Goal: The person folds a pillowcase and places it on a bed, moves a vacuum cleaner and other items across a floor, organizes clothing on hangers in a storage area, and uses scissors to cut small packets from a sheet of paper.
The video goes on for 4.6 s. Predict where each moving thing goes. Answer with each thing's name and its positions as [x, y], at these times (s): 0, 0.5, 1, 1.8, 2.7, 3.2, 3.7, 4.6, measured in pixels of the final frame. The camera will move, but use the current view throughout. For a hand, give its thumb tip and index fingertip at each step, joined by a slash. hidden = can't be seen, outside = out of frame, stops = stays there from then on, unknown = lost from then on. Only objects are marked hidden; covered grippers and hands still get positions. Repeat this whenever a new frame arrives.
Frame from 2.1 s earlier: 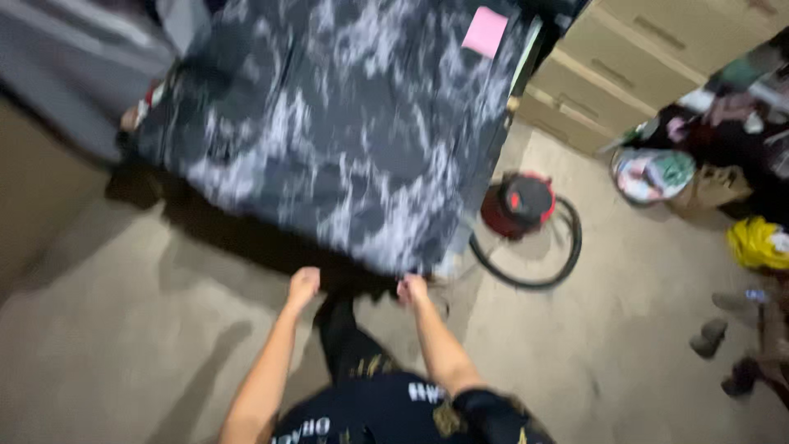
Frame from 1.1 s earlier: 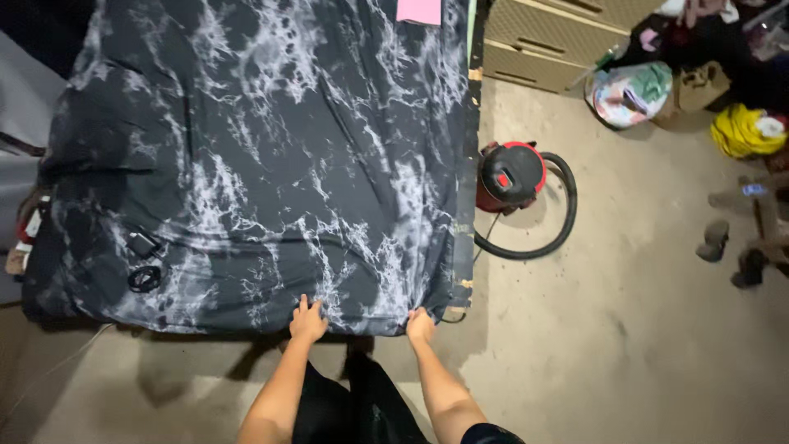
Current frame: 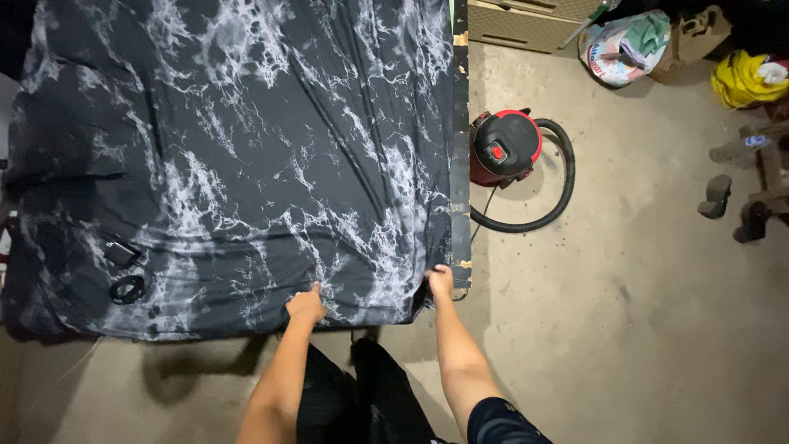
black marble-patterned bed sheet: [240, 148] [244, 152] [223, 155] [187, 126] [159, 116] [163, 116] stops
left hand: [327, 310]/[317, 280] [328, 310]/[315, 280] [330, 314]/[316, 281] [18, 348]/[21, 343] outside outside outside outside
right hand: [423, 265]/[435, 258] [425, 253]/[425, 250] [404, 281]/[402, 288] [202, 262]/[223, 241] [84, 236]/[133, 226] [85, 234]/[134, 226] [87, 237]/[133, 228] [88, 275]/[96, 245]

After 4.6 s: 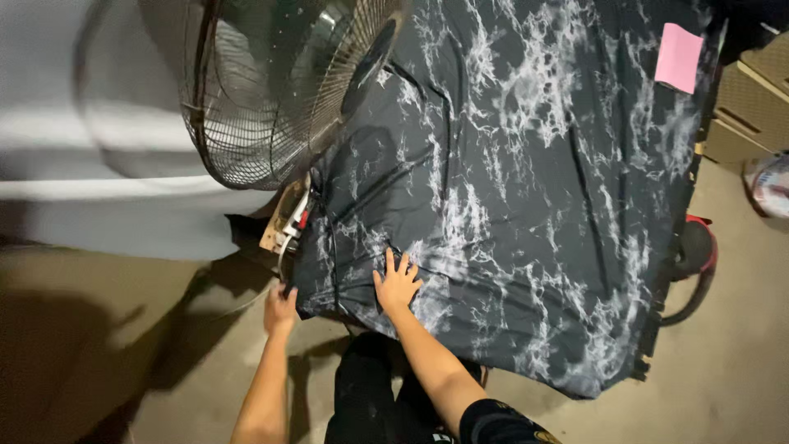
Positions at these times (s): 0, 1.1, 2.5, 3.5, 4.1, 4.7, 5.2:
black marble-patterned bed sheet: [505, 173] [499, 166] [517, 198] [517, 198] hidden hidden hidden
black charger adapter: [394, 258] [428, 243] [428, 238] hidden hidden hidden hidden
coiled black cable: hidden [423, 270] [472, 322] hidden hidden hidden hidden
left hand: [298, 281]/[284, 276] [288, 292]/[284, 295] [301, 327]/[298, 315] outside outside unknown
right hand: [374, 274]/[390, 250] [423, 250]/[438, 228] [458, 317]/[468, 285] [200, 429]/[195, 414] outside unknown

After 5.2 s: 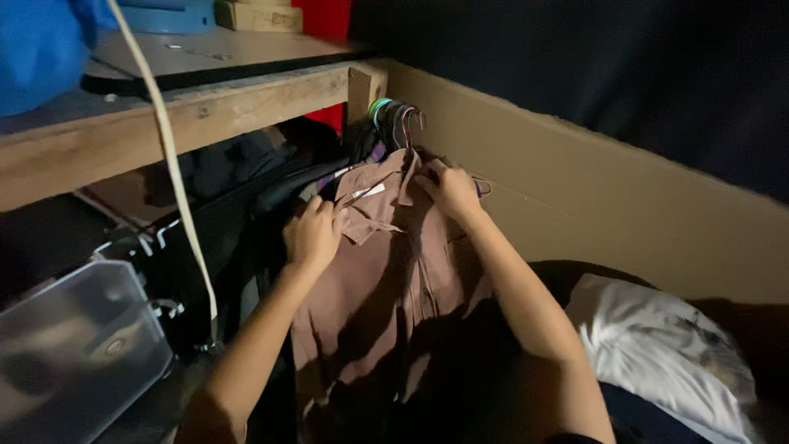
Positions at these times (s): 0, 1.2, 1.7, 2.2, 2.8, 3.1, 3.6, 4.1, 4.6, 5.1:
brown collared shirt on a hanger: [388, 290] [405, 271] [400, 275] [396, 277] [390, 277] [390, 280] [392, 291] [393, 308] [387, 257] [387, 257]
left hand: [346, 210]/[330, 214] [387, 220]/[358, 198] [345, 204]/[338, 202] [327, 212]/[318, 211] [302, 200]/[300, 197] [301, 211]/[292, 202] [292, 233]/[296, 228] [281, 243]/[276, 241] [230, 222]/[216, 193] [256, 207]/[204, 166]
right hand: [417, 180]/[427, 166] [462, 207]/[471, 182] [464, 205]/[467, 173] [468, 203]/[465, 173] [443, 186]/[443, 157] [444, 184]/[441, 156] [447, 183]/[444, 156] [399, 186]/[400, 151] [258, 168]/[240, 131] [271, 170]/[264, 152]

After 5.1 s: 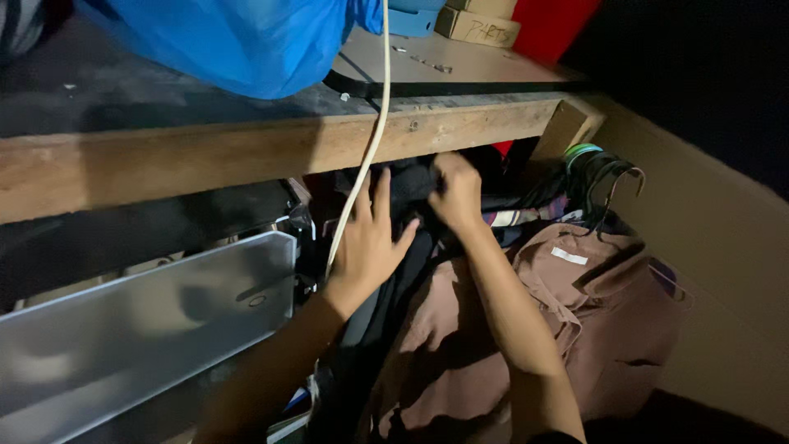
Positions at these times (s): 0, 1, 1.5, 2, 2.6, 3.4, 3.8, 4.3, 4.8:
folded dark cloth: [404, 185] [446, 203] [444, 228] [421, 190] [384, 176] [367, 176] [367, 176] hidden hidden
black shoe box with translucent door: [142, 333] [142, 333] [142, 333] [142, 333] [142, 333] [142, 333] [118, 339] [107, 349] [66, 368]
left hand: [414, 226]/[384, 173] [426, 207]/[414, 187] [428, 243]/[416, 199] [407, 220]/[390, 185] [369, 182]/[350, 170] [316, 360]/[313, 339] outside outside outside
right hand: [435, 188]/[437, 170] [488, 227]/[501, 211] [431, 250]/[469, 208] [435, 184]/[436, 164] [401, 188]/[398, 156] [405, 179]/[404, 164] [261, 260]/[263, 238] [285, 234]/[276, 218] [287, 238]/[279, 231]

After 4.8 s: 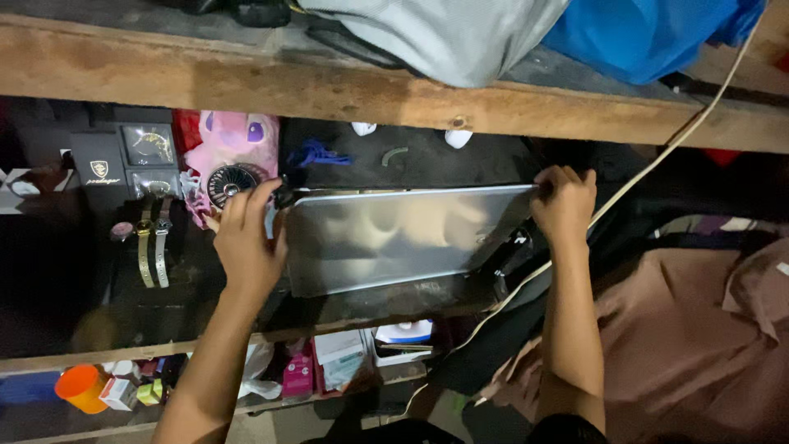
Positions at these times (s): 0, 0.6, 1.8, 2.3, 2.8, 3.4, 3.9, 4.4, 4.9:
small curved gray strip: [393, 154] [393, 154] [217, 396] outside outside hidden hidden hidden hidden
left hand: [282, 217]/[276, 181] [305, 197]/[285, 164] [212, 404]/[198, 402] outside outside unknown
right hand: [543, 189]/[541, 182] [467, 174]/[476, 170] [219, 392]/[220, 383] outside outside unknown

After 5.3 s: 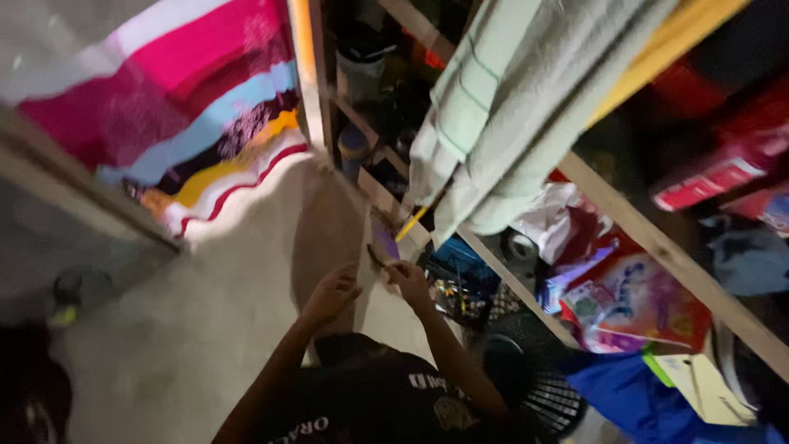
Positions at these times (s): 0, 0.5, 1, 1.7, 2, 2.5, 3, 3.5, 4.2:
red and pink detergent packet: [641, 300] [641, 300] [641, 300] [641, 300] [641, 300] [641, 300] [641, 300] [642, 313] [625, 318]
left hand: [357, 290]/[350, 272] [334, 189]/[337, 186] [320, 145]/[324, 148] [374, 155]/[381, 156] [417, 201]/[424, 203] [458, 274]/[464, 277] [546, 295]/[550, 297] [585, 307]/[586, 309] [616, 326]/[599, 307]
right hand: [387, 272]/[386, 275] [364, 214]/[359, 221] [379, 173]/[376, 176] [352, 263]/[346, 263] [384, 266]/[397, 269] [437, 343]/[440, 340] [554, 338]/[559, 339] [654, 324]/[670, 335] [640, 329]/[641, 331]

